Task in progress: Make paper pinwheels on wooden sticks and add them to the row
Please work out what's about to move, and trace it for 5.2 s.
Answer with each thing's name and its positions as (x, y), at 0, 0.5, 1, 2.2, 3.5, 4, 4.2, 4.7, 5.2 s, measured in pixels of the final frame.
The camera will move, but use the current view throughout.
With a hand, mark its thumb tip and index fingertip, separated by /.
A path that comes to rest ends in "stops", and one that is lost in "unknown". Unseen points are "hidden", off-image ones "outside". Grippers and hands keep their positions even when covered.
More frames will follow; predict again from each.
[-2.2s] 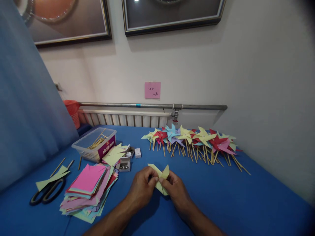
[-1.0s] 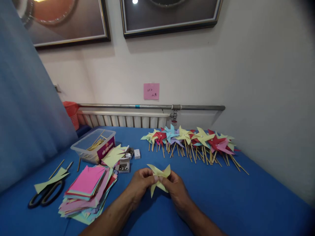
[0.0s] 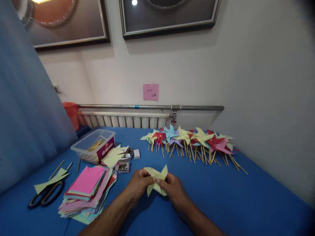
pale yellow paper pinwheel: (157, 180) (156, 180) (157, 180) (157, 179) (159, 180) (158, 179) (158, 179) (158, 179) (163, 174)
left hand: (158, 179)/(157, 178) (159, 178)/(156, 180) (159, 178)/(154, 180) (159, 177)/(153, 180) (97, 137)/(94, 140) unknown
right hand: (154, 178)/(152, 175) (155, 177)/(153, 173) (155, 178)/(153, 173) (156, 176)/(154, 172) (156, 177)/(155, 174) (157, 177)/(156, 174) (157, 177)/(155, 174) (156, 176)/(156, 174) (162, 171)/(163, 170)

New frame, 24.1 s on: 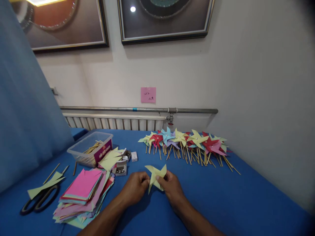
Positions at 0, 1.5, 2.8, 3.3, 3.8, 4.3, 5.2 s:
pale yellow paper pinwheel: (156, 177) (159, 175) (159, 175) (159, 175) (158, 173) (149, 161) (153, 161)
left hand: (148, 181)/(148, 185) (149, 181)/(149, 185) (150, 182)/(150, 185) (150, 184)/(150, 187) (151, 185)/(150, 186) (151, 175)/(149, 177) (156, 180)/(152, 183)
right hand: (154, 174)/(154, 172) (158, 173)/(157, 171) (159, 173)/(157, 172) (158, 173)/(156, 172) (161, 167)/(159, 173) (155, 177)/(156, 184) (152, 185)/(151, 191)

